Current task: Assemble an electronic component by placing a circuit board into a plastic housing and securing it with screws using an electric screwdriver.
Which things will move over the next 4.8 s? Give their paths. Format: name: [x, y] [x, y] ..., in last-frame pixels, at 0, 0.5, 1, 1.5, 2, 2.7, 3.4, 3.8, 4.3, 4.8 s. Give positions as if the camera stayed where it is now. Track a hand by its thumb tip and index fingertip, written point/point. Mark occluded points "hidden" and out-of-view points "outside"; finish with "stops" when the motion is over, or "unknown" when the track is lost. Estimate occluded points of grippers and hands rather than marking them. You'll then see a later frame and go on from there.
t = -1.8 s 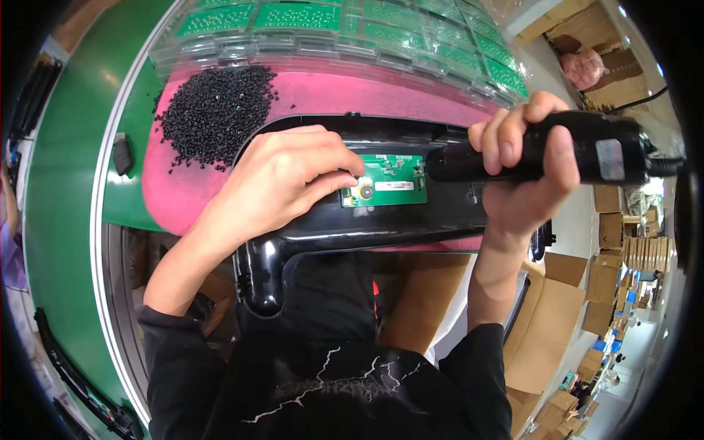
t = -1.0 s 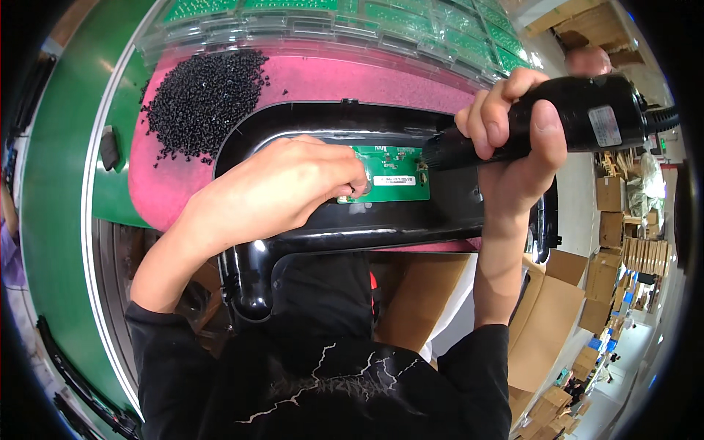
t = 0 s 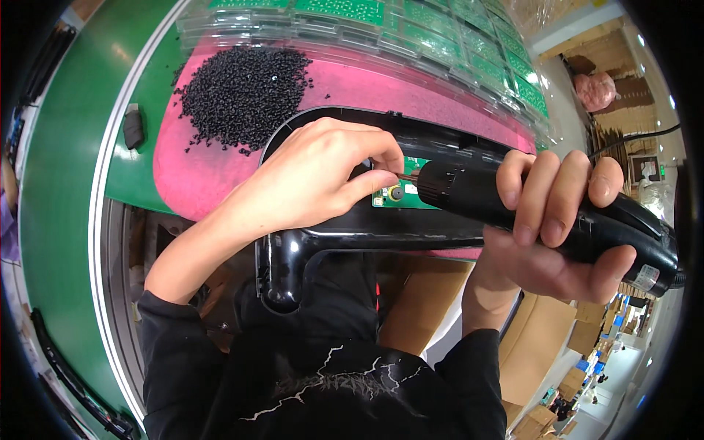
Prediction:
black electric screwdriver: [544, 211] [536, 176] [521, 132] [534, 172] [540, 202] [524, 193] [523, 191] [533, 214] [535, 225] [521, 189]
left hand: [387, 177]/[385, 166] [385, 166]/[387, 154] [379, 153]/[367, 149] [381, 178]/[371, 163] [392, 196]/[385, 182] [385, 154]/[385, 147] [380, 153]/[383, 143] [389, 209]/[386, 189] [378, 204]/[374, 190] [381, 168]/[371, 160]
right hand: [632, 280]/[604, 195] [596, 176]/[539, 121] [527, 112]/[480, 96] [621, 200]/[572, 122] [639, 241]/[610, 174] [596, 213]/[535, 155] [583, 202]/[523, 148] [615, 253]/[571, 185] [609, 303]/[587, 215] [568, 204]/[501, 148]

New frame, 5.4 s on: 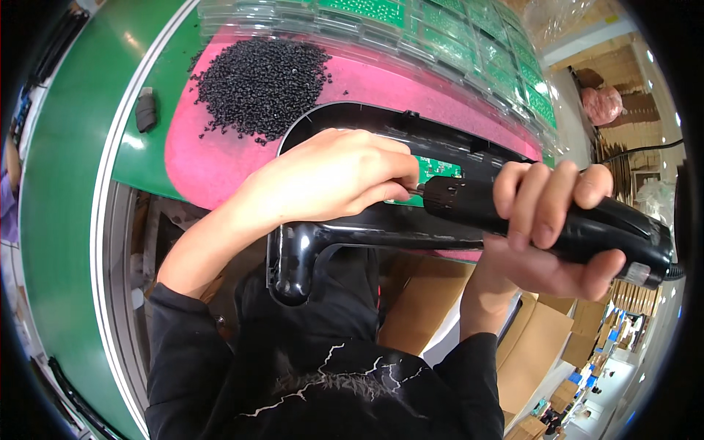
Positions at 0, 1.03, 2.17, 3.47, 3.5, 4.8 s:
black electric screwdriver: [544, 217] [561, 187] [516, 132] stops
white foam sheet: hidden hidden [486, 327] [562, 397] [560, 396] [496, 377]
left hand: [394, 195]/[395, 175] [386, 158]/[389, 139] [61, 279]/[77, 261] [349, 185]/[359, 172] [361, 185]/[369, 174] [377, 223]/[384, 217]
right hand: [623, 281]/[590, 193] [588, 199]/[547, 163] [550, 279]/[574, 285] [580, 429]/[579, 432] outside [528, 406]/[528, 403]

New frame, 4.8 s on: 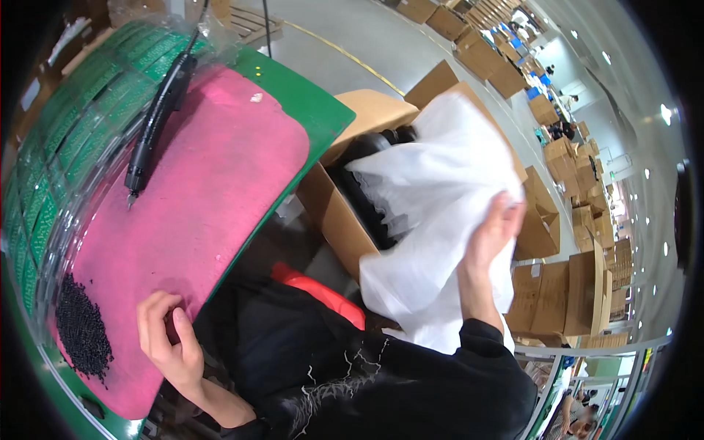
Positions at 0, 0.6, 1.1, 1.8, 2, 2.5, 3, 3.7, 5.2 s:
white foam sheet: [445, 214] [497, 227] [448, 350] [446, 342] [425, 354] [445, 347] [458, 327] [458, 327] hidden
black plastic housing: hidden [396, 195] [396, 195] [396, 195] [396, 195] [396, 195] [396, 195] [396, 195] [438, 136]
left hand: [176, 311]/[174, 302] [162, 309]/[164, 302] [312, 287]/[319, 277] [460, 328]/[480, 313] [403, 347]/[414, 337] [422, 362]/[436, 354] [301, 287]/[303, 273] [274, 278]/[273, 273] outside
right hand: [506, 194]/[506, 186] [507, 254]/[516, 243] [457, 339]/[466, 330] [369, 333]/[372, 325] [364, 330]/[366, 321] [352, 344]/[348, 332] [418, 346]/[412, 337] [439, 346]/[442, 337] [459, 113]/[465, 107]

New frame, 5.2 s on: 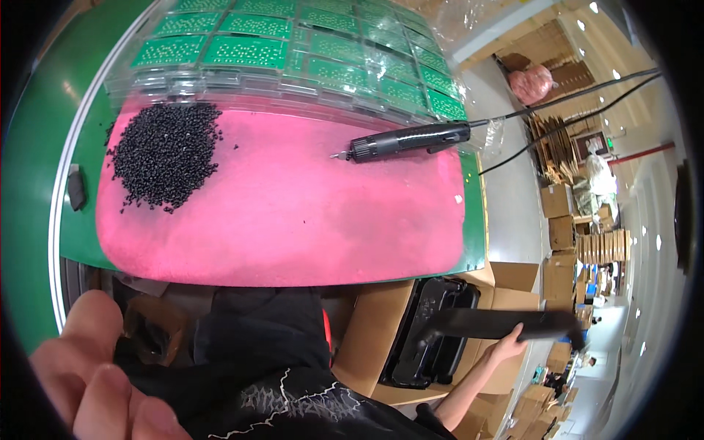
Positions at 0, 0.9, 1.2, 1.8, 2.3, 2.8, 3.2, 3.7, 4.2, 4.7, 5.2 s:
black electric screwdriver: [407, 141] [407, 141] [407, 141] [407, 141] [407, 141] [407, 141] [407, 141] [407, 141] [407, 141] [407, 141] [435, 135]
black plastic housing: [495, 324] [347, 229] [346, 226] [344, 226] stops
green circuit board: [445, 106] [445, 106] [450, 89] [493, 106] [368, 256] [344, 296] [347, 230] [341, 227] stops
left hand: [219, 425]/[202, 434] [201, 212]/[181, 218] [202, 222]/[192, 223] [207, 219]/[197, 217] [304, 280]/[320, 173] [300, 314]/[331, 255] [296, 253]/[315, 199] [289, 253]/[315, 199] [293, 251]/[315, 199] [273, 201]/[274, 170] [187, 194]/[200, 170]
right hand: [521, 324]/[527, 323] [457, 104]/[449, 88] [464, 109]/[450, 85] [487, 84]/[485, 76] [443, 163]/[416, 141] [392, 300]/[386, 264] [374, 252]/[387, 205] [371, 256]/[380, 208] [373, 253]/[382, 208] [410, 232]/[422, 183] [491, 110]/[494, 104]

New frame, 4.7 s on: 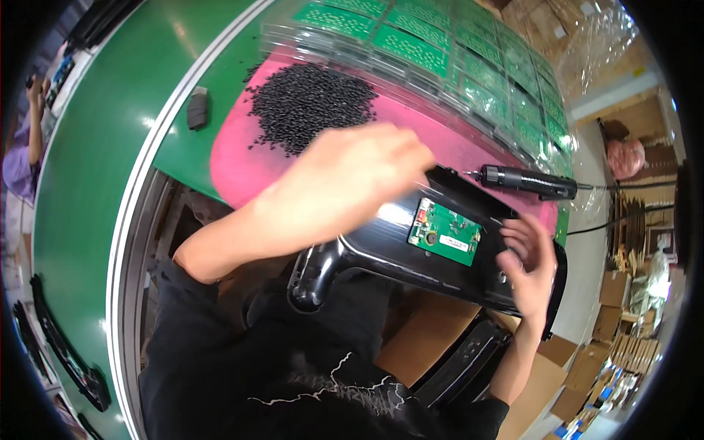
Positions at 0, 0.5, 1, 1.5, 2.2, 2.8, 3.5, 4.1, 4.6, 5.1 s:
black electric screwdriver: [528, 181] [539, 174] [565, 198] [579, 318] [579, 344] [574, 338] [578, 266] [560, 234] [549, 243] [545, 268]
left hand: [409, 187]/[420, 160] [312, 155]/[332, 137] [358, 141]/[373, 129] [476, 234]/[477, 241] [444, 273]/[448, 259] [458, 269]/[475, 251] [421, 219]/[423, 210] [406, 231]/[413, 223] [416, 228]/[419, 221] [436, 220]/[438, 219]
right hand: [500, 255]/[521, 214] [589, 164]/[593, 160] [627, 200]/[607, 168] [642, 351]/[642, 309] [606, 414]/[627, 364] [600, 405]/[620, 348] [601, 272]/[582, 229] [586, 232]/[561, 202] [591, 277]/[571, 221] [609, 357]/[615, 297]

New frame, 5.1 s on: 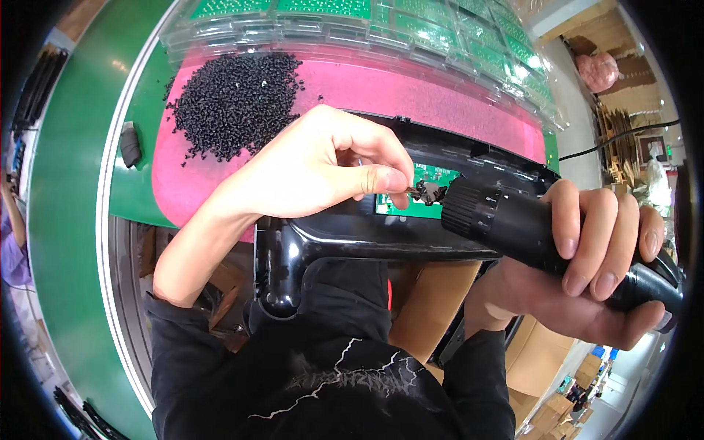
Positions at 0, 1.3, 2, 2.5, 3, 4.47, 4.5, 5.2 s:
black electric screwdriver: [556, 244] [555, 249] [529, 164] [510, 129] [549, 212] [506, 227] [509, 224] [542, 255]
left hand: [400, 184]/[404, 181] [404, 182]/[408, 178] [390, 172]/[376, 162] [379, 164]/[368, 156] [398, 199]/[398, 181] [381, 191]/[378, 176] [381, 192]/[378, 178] [390, 226]/[393, 196]
right hand: [642, 333]/[646, 253] [635, 343]/[644, 267] [585, 160]/[521, 115] [521, 127]/[460, 91] [663, 263]/[634, 185] [530, 292]/[479, 179] [524, 292]/[476, 179] [632, 337]/[620, 244]

